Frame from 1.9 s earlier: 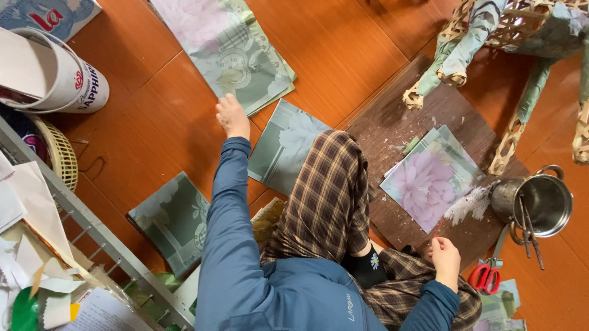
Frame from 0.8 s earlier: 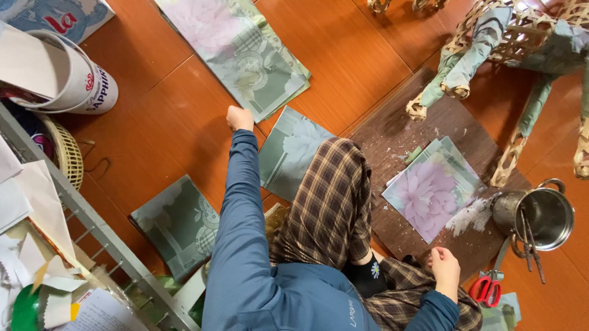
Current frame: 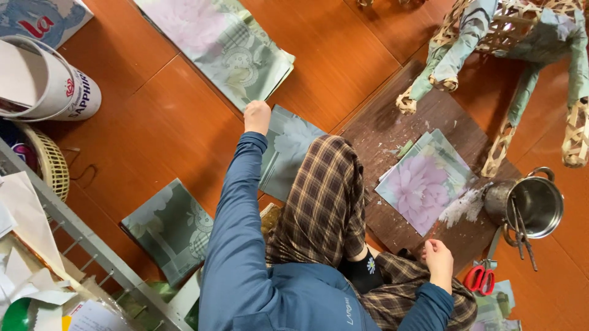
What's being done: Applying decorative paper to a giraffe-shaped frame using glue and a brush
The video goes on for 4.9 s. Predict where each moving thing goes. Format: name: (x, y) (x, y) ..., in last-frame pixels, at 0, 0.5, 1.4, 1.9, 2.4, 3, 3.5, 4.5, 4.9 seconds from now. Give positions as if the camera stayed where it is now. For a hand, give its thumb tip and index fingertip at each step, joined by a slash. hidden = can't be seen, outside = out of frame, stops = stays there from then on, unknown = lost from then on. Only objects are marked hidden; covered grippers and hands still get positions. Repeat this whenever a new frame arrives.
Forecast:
green paper sheet with pink flower: (218, 40) (212, 39) (232, 48) (230, 49) (225, 48) (226, 42) (229, 43) (199, 35) (194, 30)
stack of long floral papers: (281, 72) (274, 70) (297, 71) (297, 71) (297, 71) (297, 71) (297, 71) hidden hidden
left hand: (257, 105)/(255, 104) (256, 103)/(257, 102) (271, 107)/(262, 104) (264, 106)/(258, 104) (260, 106)/(262, 102) (255, 108)/(248, 103) (256, 114)/(256, 113) (251, 117)/(249, 110) (252, 124)/(250, 116)
right hand: (427, 242)/(426, 241) (430, 242)/(428, 240) (426, 240)/(427, 239) (425, 240)/(427, 238) outside/(515, 318) outside/(553, 329) outside/(531, 263) (266, 80)/(272, 60) (278, 71)/(275, 66)

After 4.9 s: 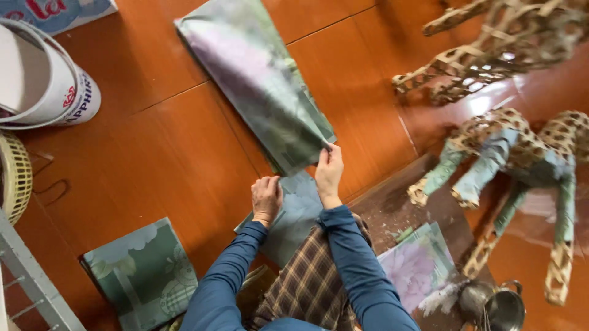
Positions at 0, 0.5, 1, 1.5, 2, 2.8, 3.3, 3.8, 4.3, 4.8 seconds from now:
green paper sheet with pink flower: (256, 81) (371, 213) (397, 290) (397, 290) (397, 290) (379, 262) (388, 266) (391, 272) (389, 267) (394, 269)
stack of long floral papers: hidden (307, 113) (310, 125) (267, 120) (201, 87) stops
left hand: (278, 184)/(279, 176) (295, 173)/(292, 163) (311, 165)/(314, 162) (291, 153)/(295, 148) (342, 175)/(343, 165) (352, 205)/(350, 184) (368, 205)/(364, 201) stops
right hand: (325, 149)/(324, 143) (423, 281)/(436, 266) outside outside outside outside outside outside outside outside

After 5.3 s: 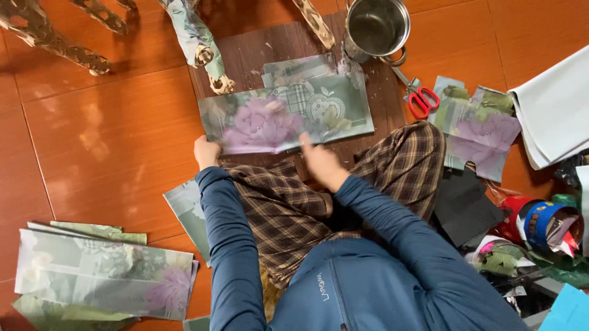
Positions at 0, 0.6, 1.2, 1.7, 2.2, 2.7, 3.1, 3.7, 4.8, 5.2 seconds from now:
green paper sheet with pink flower: (285, 115) (296, 126) (284, 121) (285, 119) (288, 116) (287, 113) (288, 109) (291, 114) (287, 135) (287, 135)
wooden stick glue brush: (290, 121) (387, 54) (305, 122) (203, 129) (237, 159) (228, 123) (319, 105) (370, 79) (353, 48) (353, 48)
partly papered woven bamboo giraffe frame: (191, 28) (191, 28) (191, 28) (191, 28) (191, 28) (191, 28) (191, 28) (191, 28) outside (93, 25)
left hand: (217, 143)/(214, 139) (219, 149)/(218, 146) (214, 150)/(212, 150) (211, 152)/(213, 152) (209, 142)/(214, 145) (218, 144)/(219, 141) (217, 140)/(217, 138) (217, 143)/(217, 141) (214, 134)/(191, 130) (207, 94)/(214, 83)
right hand: (316, 150)/(309, 130) (396, 70)/(400, 70) (335, 136)/(332, 128) (254, 145)/(236, 135) (292, 177)/(281, 168) (264, 144)/(255, 136) (347, 133)/(342, 124) (386, 110)/(386, 97) (160, 19)/(173, 37) (192, 21)/(192, 20)

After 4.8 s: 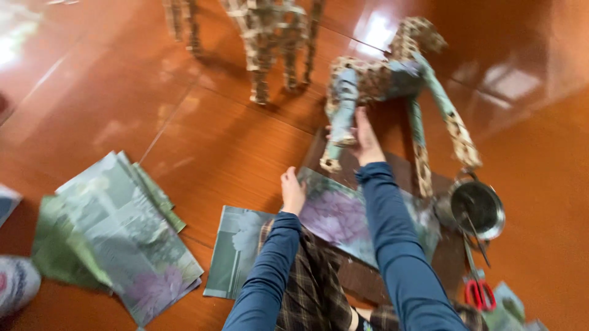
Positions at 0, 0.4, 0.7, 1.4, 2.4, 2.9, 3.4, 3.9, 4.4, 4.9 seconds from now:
green paper sheet with pink flower: (354, 219) (354, 219) (354, 219) (354, 219) (311, 183) (322, 196) (338, 189) (369, 204) (460, 266) (444, 287)
partly papered woven bamboo giraffe frame: (382, 81) (373, 98) (404, 76) (430, 204) (458, 224) stops
left hand: (305, 181)/(293, 166) (357, 167)/(355, 160) (379, 175)/(374, 158) (358, 245)/(365, 207) (296, 181)/(291, 167) (293, 173)/(278, 165) (311, 178)/(306, 179) (335, 186)/(336, 195) (347, 176)/(354, 185) (385, 167)/(392, 159)
right hand: (363, 106)/(350, 115) (409, 134)/(402, 131) (421, 193)/(416, 153) (412, 244)/(417, 240) (403, 241)/(413, 240) (392, 241)/(403, 238) (428, 252)/(432, 243) (481, 289)/(482, 276) (489, 323)/(499, 297) (481, 294)/(512, 261)

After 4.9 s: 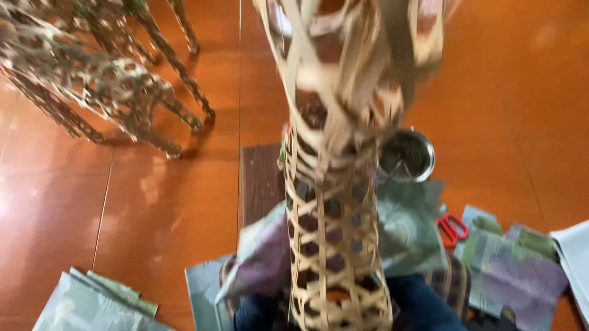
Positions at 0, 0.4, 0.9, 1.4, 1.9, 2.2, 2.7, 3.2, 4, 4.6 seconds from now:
green paper sheet with pink flower: (391, 234) (398, 274) (397, 238) (355, 226) (342, 222) (341, 216) (334, 219) (342, 218) (326, 190) (296, 198)
partly papered woven bamboo giraffe frame: (333, 202) (333, 202) (333, 202) (360, 225) (356, 213) (350, 201) (346, 199) (339, 173) (262, 155) (184, 190)
left hand: (267, 165)/(277, 152) (289, 168)/(292, 143) (316, 245)/(317, 209) (333, 231)/(348, 205) (331, 221)/(301, 183) (330, 198)/(305, 163) (326, 193)/(297, 152) (325, 185)/(305, 155) (280, 179)/(253, 163) (248, 202)/(226, 198)
right hand: (436, 217)/(442, 172) (425, 205)/(429, 164) (392, 221)/(390, 188) (365, 231)/(356, 200) (344, 245)/(335, 210) (336, 246)/(329, 211) (331, 237)/(327, 208) (355, 272)/(356, 263) (364, 239)/(364, 238) (336, 238)/(344, 235)

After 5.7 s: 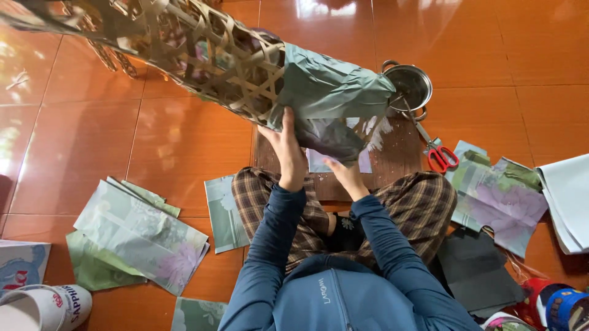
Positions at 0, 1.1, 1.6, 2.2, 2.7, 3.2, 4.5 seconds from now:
green paper sheet with pink flower: (329, 99) (375, 63) stops
partly papered woven bamboo giraffe frame: (235, 64) (308, 68) (301, 63) (295, 51) (295, 51) (295, 51) (275, 55)
left hand: (289, 105)/(257, 110) (265, 136)/(256, 124) (269, 144)/(245, 121) (312, 176)/(311, 175) (316, 180)/(314, 177) (320, 182)/(317, 180) (271, 146)/(254, 123)
right hand: (322, 158)/(329, 143) (346, 139)/(356, 135) (347, 154)/(368, 138) (383, 172)/(391, 159) (446, 212)/(452, 211) (456, 192)/(454, 200) (397, 117)/(417, 104)

